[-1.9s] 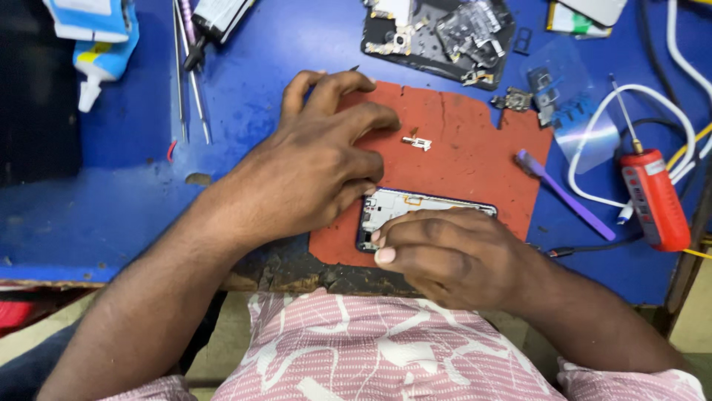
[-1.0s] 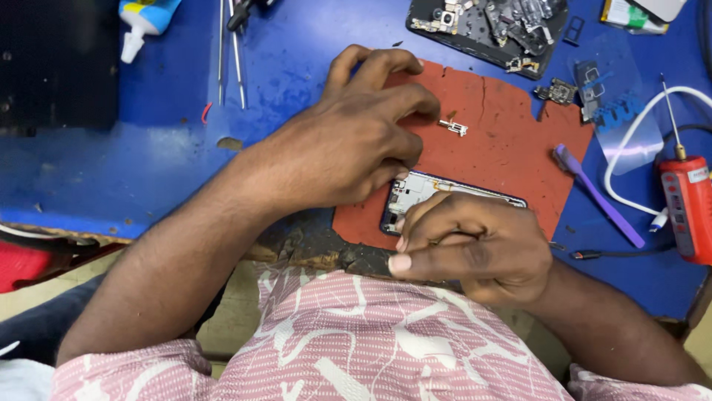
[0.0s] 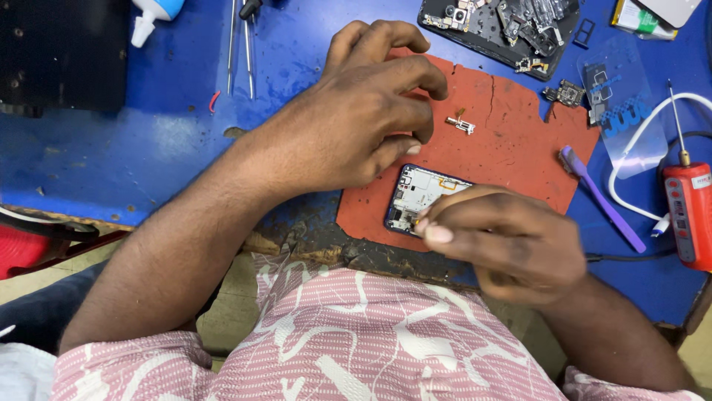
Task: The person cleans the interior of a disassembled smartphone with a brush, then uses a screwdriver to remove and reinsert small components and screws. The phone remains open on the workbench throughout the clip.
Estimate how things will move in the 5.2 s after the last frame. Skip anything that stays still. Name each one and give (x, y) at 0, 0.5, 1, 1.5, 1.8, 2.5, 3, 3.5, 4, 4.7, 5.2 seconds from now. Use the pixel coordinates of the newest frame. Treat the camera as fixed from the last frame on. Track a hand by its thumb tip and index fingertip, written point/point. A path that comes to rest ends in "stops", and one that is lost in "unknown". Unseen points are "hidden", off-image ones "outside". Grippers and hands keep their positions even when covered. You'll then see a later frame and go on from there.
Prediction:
gold-handled precision tool: (421, 222) (551, 151) (605, 33) (597, 35) (581, 83) (556, 109) (544, 146) (420, 223) hidden hidden hidden
left hand: (411, 157)/(417, 139) (442, 156)/(443, 133) (421, 91)/(429, 87) (424, 81)/(433, 71) (452, 114)/(464, 72) (449, 116)/(449, 97) (456, 166)/(447, 103) (442, 109)/(429, 96) (432, 105)/(427, 96) (428, 91)/(418, 87) (430, 93)/(423, 83)
right hand: (450, 240)/(437, 227) (572, 137)/(624, 127) (598, 43)/(659, 29) (593, 40)/(649, 29) (593, 78)/(661, 65) (557, 111)/(627, 100) (525, 154)/(584, 127) (433, 240)/(446, 227) (414, 244)/(425, 229) (423, 262)/(414, 242) (420, 262)/(418, 243)

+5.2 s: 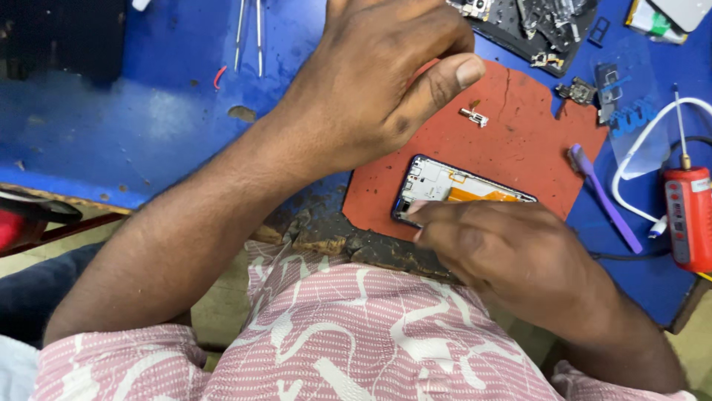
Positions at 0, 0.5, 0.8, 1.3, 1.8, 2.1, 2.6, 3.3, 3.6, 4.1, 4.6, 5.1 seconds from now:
gold-handled precision tool: hidden hidden outside (513, 134) (571, 126) (579, 129) (587, 127) (471, 199) (458, 205) (463, 206) (457, 216) (458, 218)
small silver component with flex tab: (474, 116) (474, 116) (474, 116) (467, 112) (477, 132) (470, 135) (476, 136) (410, 205) (405, 208) (409, 209) (409, 213) (411, 215)
left hand: (468, 73)/(457, 62) (470, 81)/(451, 67) (448, 71)/(454, 54) (444, 74)/(452, 63) (469, 112)/(468, 95) (458, 130)/(471, 123) (482, 131)/(478, 120) (411, 152)/(422, 132) (388, 194)/(399, 176) (368, 192)/(385, 182) (378, 210)/(398, 195) (376, 211)/(398, 198)
right hand: (435, 252)/(437, 233) (432, 244)/(424, 219) (664, 127)/(647, 116) (501, 125)/(506, 103) (502, 135)/(513, 132) (503, 144)/(510, 130) (515, 140)/(514, 127) (446, 199)/(436, 189) (435, 203)/(423, 194) (447, 204)/(429, 185) (438, 210)/(423, 190) (439, 213)/(423, 191)

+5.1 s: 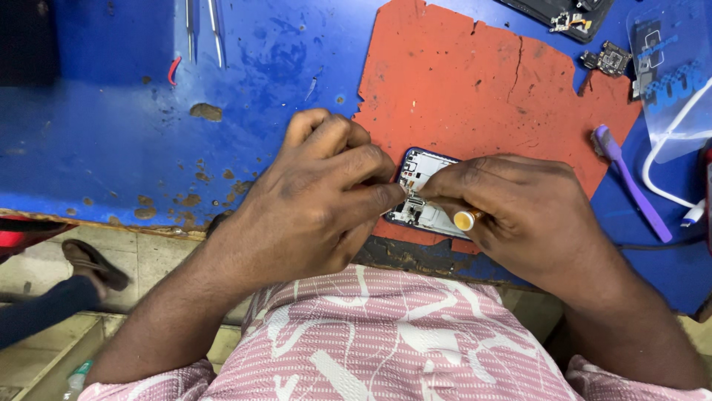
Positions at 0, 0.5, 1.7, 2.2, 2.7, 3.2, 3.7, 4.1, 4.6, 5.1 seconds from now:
open smartphone frame with orange flex cable: (429, 200) (429, 200) (429, 200) (429, 200) (429, 200) (429, 200) (429, 200) (430, 198) (454, 209) (429, 216)
gold-handled precision tool: (468, 219) (468, 224) (467, 245) (468, 243) (468, 242) (468, 242) (465, 237) (482, 229) (516, 234) (528, 273)
left hand: (370, 211)/(396, 197) (369, 213)/(397, 197) (370, 220)/(392, 205) (376, 209)/(394, 189) (398, 212)/(408, 175) (405, 211)/(413, 177) (391, 210)/(402, 173) (384, 223)/(372, 190) (389, 202)/(389, 174) (398, 170)/(417, 141)
right hand: (446, 209)/(427, 187) (453, 205)/(435, 185) (455, 229)/(431, 198) (458, 225)/(430, 195) (458, 220)/(435, 197) (455, 219)/(433, 195) (453, 219)/(430, 191) (458, 204)/(439, 178) (493, 203)/(487, 175) (484, 224)/(489, 204)

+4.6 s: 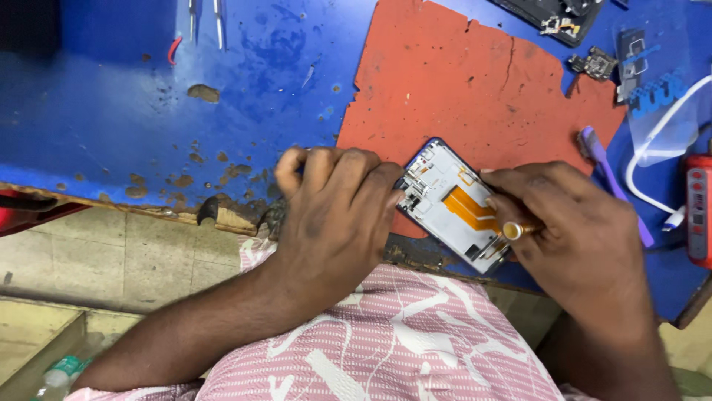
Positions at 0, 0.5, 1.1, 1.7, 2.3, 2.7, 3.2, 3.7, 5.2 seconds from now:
open smartphone frame with orange flex cable: (458, 206) (440, 213) (449, 217) (454, 217) (465, 223) stops
gold-handled precision tool: (521, 229) (532, 267) (509, 237) (482, 234) (632, 218) (570, 195) (546, 200) (540, 202) (528, 210)
small silver component with flex tab: (416, 183) (416, 183) (453, 159) (455, 159) (471, 158) (469, 157) stops
left hand: (397, 196)/(398, 168) (406, 165)/(426, 136) (416, 208)/(440, 174) (419, 207)/(446, 168) (422, 207)/(456, 171) (421, 206)/(456, 171) (425, 204)/(455, 169) (422, 205)/(452, 169) (419, 210)/(454, 169)
right hand: (497, 200)/(493, 172) (489, 219)/(495, 200) (486, 209)/(482, 170) (468, 205)/(461, 169) (612, 198)/(556, 172) (534, 183)/(535, 171) (503, 189)/(524, 180) (498, 192)/(516, 182) (489, 195)/(506, 185)

